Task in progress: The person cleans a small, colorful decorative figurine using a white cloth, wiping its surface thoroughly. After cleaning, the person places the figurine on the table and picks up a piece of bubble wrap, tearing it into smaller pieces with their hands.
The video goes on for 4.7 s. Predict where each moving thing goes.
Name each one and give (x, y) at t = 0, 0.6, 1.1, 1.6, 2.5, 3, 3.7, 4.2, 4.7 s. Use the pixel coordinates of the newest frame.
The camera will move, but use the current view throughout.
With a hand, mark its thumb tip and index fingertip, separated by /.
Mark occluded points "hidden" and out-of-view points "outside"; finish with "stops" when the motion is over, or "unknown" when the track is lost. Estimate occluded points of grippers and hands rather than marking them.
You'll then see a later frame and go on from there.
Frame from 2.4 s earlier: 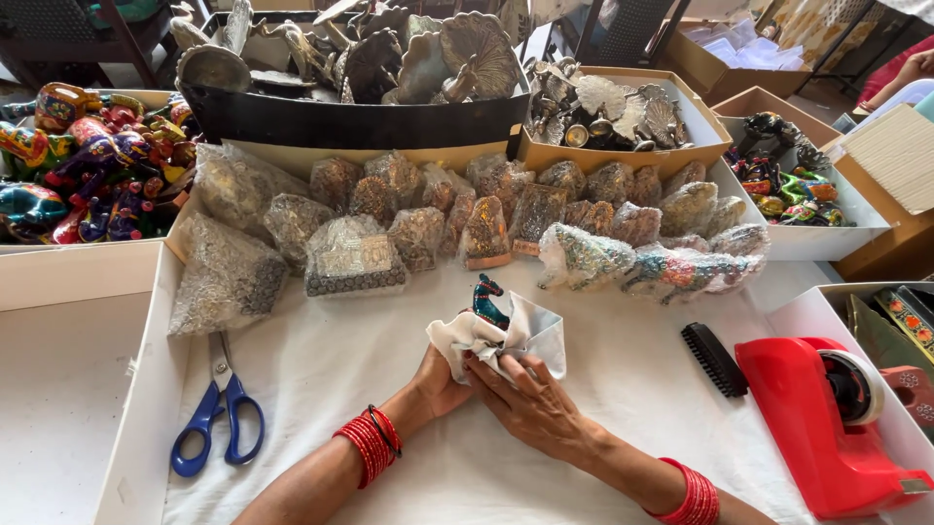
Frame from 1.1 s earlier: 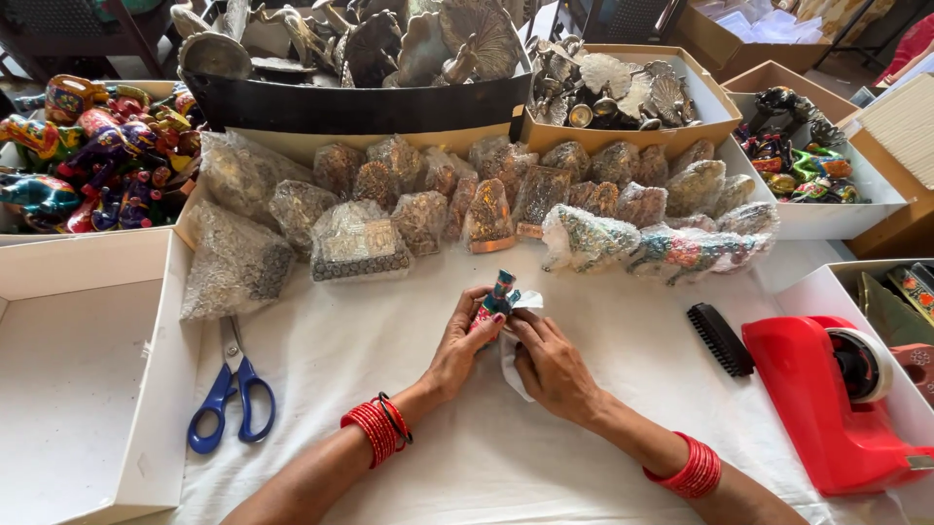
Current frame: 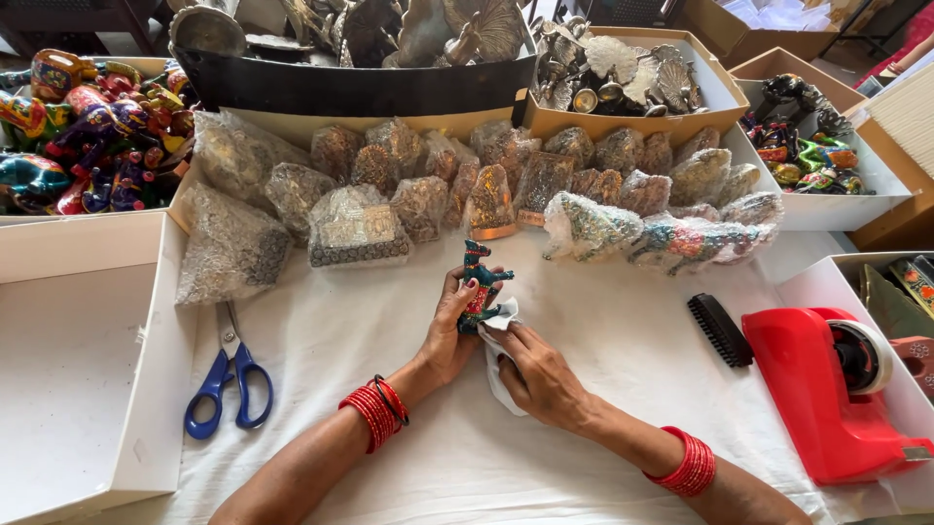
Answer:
teal and red painted animal figurine: (479, 290) (481, 289) (487, 301) (510, 309) (500, 342) (493, 347) (487, 395) stops
white cloth: (502, 357) (494, 346) (500, 364) (615, 390) (721, 397) stops
sheet of bubble wrap: hidden hidden hidden hidden hidden hidden (819, 451) (513, 220) (492, 207)
left hand: (471, 282)/(479, 264) (474, 286)/(486, 271) (494, 308)/(490, 275) (512, 324)/(512, 297) (482, 361)/(494, 319) (484, 375)/(483, 330) (555, 408)/(562, 364) (507, 264)/(501, 259) (480, 163)/(472, 153)
right hand: (507, 363)/(488, 323) (495, 389)/(471, 369) (492, 395)/(485, 391) (601, 402)/(603, 394) outside outside (860, 427)/(866, 422) (555, 212)/(545, 189) (553, 182)/(561, 158)

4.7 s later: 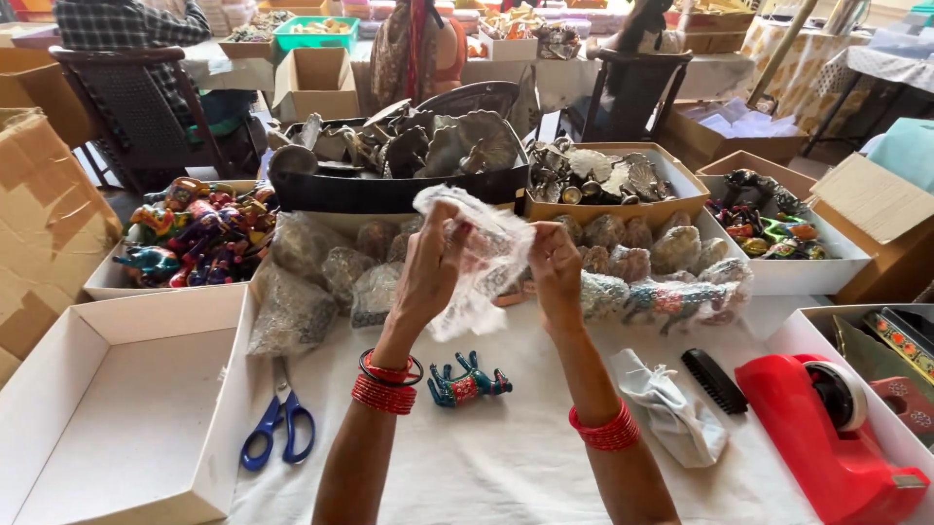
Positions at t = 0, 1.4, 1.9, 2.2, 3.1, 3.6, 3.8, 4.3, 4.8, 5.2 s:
sheet of bubble wrap: (477, 260) (506, 249) (492, 244) (501, 244) (501, 216) (502, 241) (500, 245) (481, 248) (479, 239) (482, 253)
left hand: (464, 224)/(459, 219) (470, 255)/(467, 227) (487, 256)/(481, 226) (496, 289)/(477, 291) (499, 265)/(479, 246) (501, 279)/(489, 258) (493, 293)/(486, 272) (503, 263)/(478, 246) (496, 256)/(484, 249) (495, 272)/(468, 288)
right hand: (524, 244)/(529, 228) (553, 232)/(536, 231) (523, 253)/(531, 226) (531, 247)/(547, 222) (515, 256)/(533, 229) (532, 253)/(554, 246) (535, 254)/(556, 259) (516, 257)/(547, 241) (509, 261)/(540, 235) (531, 254)/(546, 246)

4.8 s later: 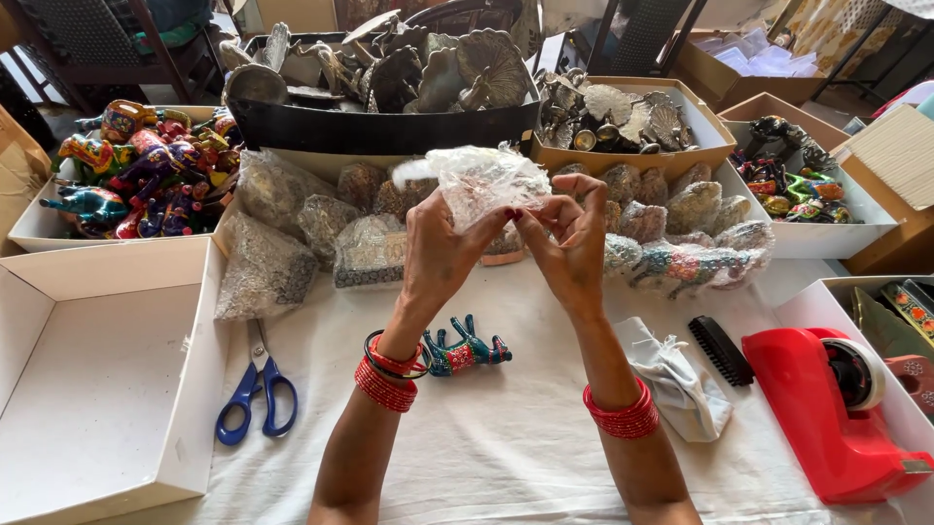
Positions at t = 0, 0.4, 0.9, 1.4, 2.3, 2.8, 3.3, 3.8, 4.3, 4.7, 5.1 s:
sheet of bubble wrap: (486, 187) (488, 203) (482, 200) (473, 201) (473, 194) (475, 291) (479, 289) (474, 295) (461, 290) (458, 289) (481, 281)
left hand: (508, 209)/(492, 199) (503, 226)/(471, 243) (500, 217)/(467, 241) (505, 216)/(484, 229) (459, 195)/(445, 171) (519, 253)/(512, 202) (508, 219)/(485, 235) (494, 215)/(480, 217) (509, 245)/(472, 222) (505, 235)/(495, 238) (504, 229)/(491, 221)
right hand: (520, 214)/(558, 183) (545, 204)/(564, 196) (546, 200)/(559, 185) (532, 215)/(548, 181) (553, 231)/(552, 222) (551, 245)/(547, 235) (530, 251)/(528, 241) (526, 255)/(520, 255) (556, 254)/(554, 240) (585, 228)/(559, 226) (558, 248)/(562, 225)

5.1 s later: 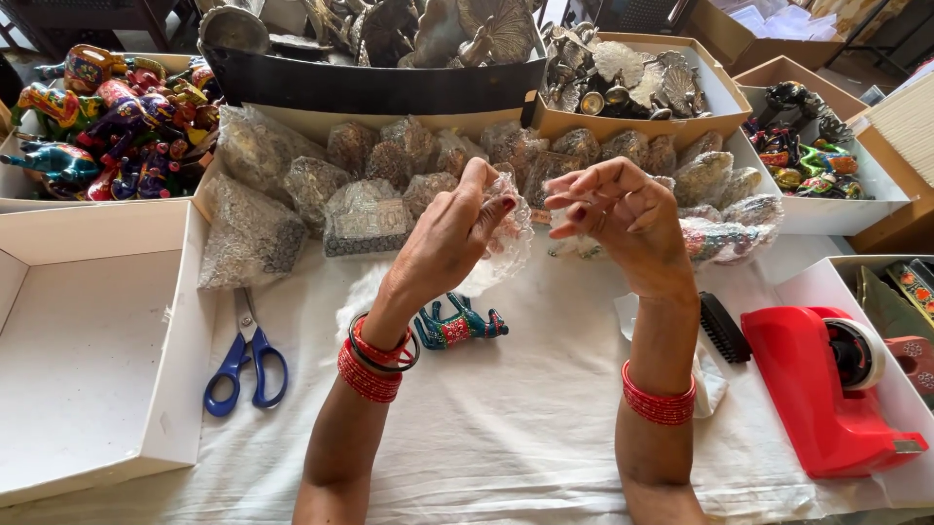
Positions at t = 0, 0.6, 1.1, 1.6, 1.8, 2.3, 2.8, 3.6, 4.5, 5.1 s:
sheet of bubble wrap: (485, 251) (499, 246) (513, 230) (477, 240) (480, 250) (480, 273) (486, 255) (494, 249) (492, 247) (479, 244)
left hand: (512, 195)/(497, 186) (525, 227)/(519, 211) (493, 222)/(493, 203) (496, 212)/(487, 216) (499, 199)/(493, 208) (523, 204)/(513, 201) (529, 205)/(518, 197) (518, 201)/(517, 183) (534, 206)/(525, 186) (529, 210)/(520, 182)
right hand: (570, 217)/(576, 193) (547, 206)/(599, 114) (588, 175)/(666, 102) (516, 249)/(567, 149) (518, 236)/(575, 144) (526, 219)/(591, 128) (563, 202)/(630, 117) (545, 217)/(609, 124) (541, 207)/(603, 131) (540, 207)/(598, 127)

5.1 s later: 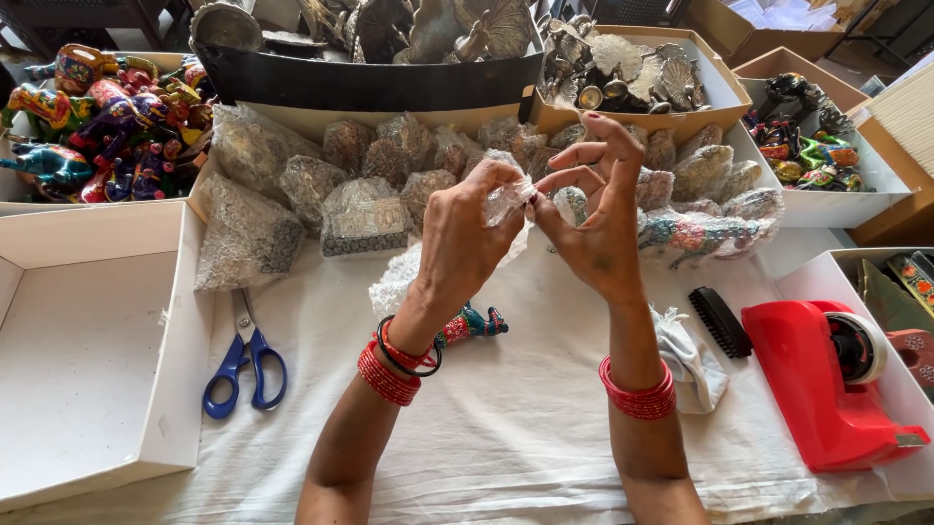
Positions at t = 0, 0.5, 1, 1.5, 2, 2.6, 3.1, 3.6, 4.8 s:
sheet of bubble wrap: (474, 241) (460, 246) (452, 210) (461, 177) (506, 222) (496, 260) (498, 245) (503, 200) (518, 200)
left hand: (524, 205)/(515, 176) (528, 209)/(518, 179) (510, 202)/(500, 161) (531, 193)/(510, 154) (539, 227)/(527, 189) (514, 218)/(518, 205) (508, 193)/(507, 195) (499, 170)/(495, 183) (498, 177)/(483, 181)
right hand: (536, 202)/(593, 119) (542, 185)/(608, 127) (558, 183)/(646, 115) (532, 186)/(600, 122) (560, 168)/(611, 125) (600, 174)/(656, 101) (537, 205)/(621, 105) (556, 213)/(625, 102) (553, 208)/(634, 91)

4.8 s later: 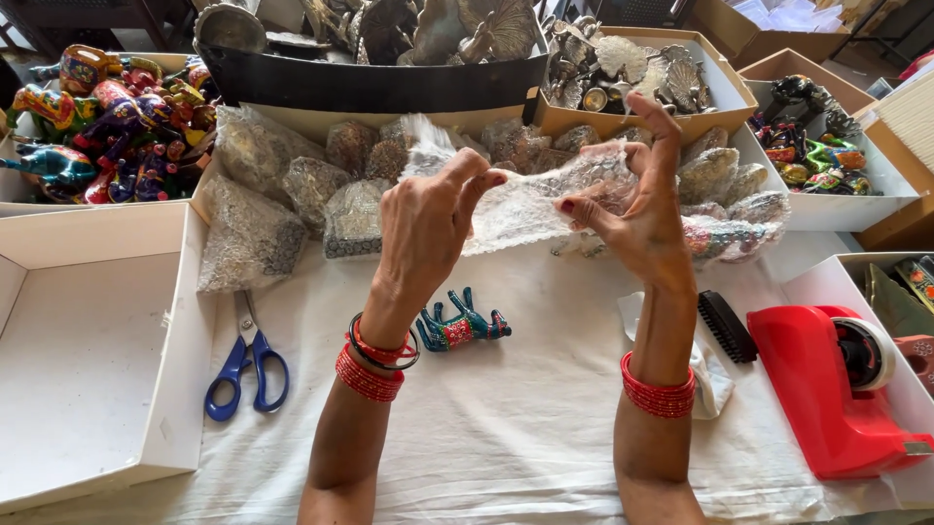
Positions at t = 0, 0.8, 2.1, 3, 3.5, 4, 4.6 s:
sheet of bubble wrap: (518, 201) (535, 169) (506, 250) (511, 329) (515, 321) (505, 335) (494, 333)
left hand: (498, 179)/(483, 182) (475, 183)/(471, 164) (519, 238)/(503, 228) (529, 345)/(510, 316) (516, 343)/(503, 319) (513, 351)/(505, 325) (507, 331)/(506, 319)
right hand: (553, 209)/(634, 94) (600, 178)/(685, 90) (549, 199)/(592, 127) (545, 283)/(572, 247) (526, 309)/(557, 278) (528, 324)/(512, 304) (524, 321)/(525, 293)

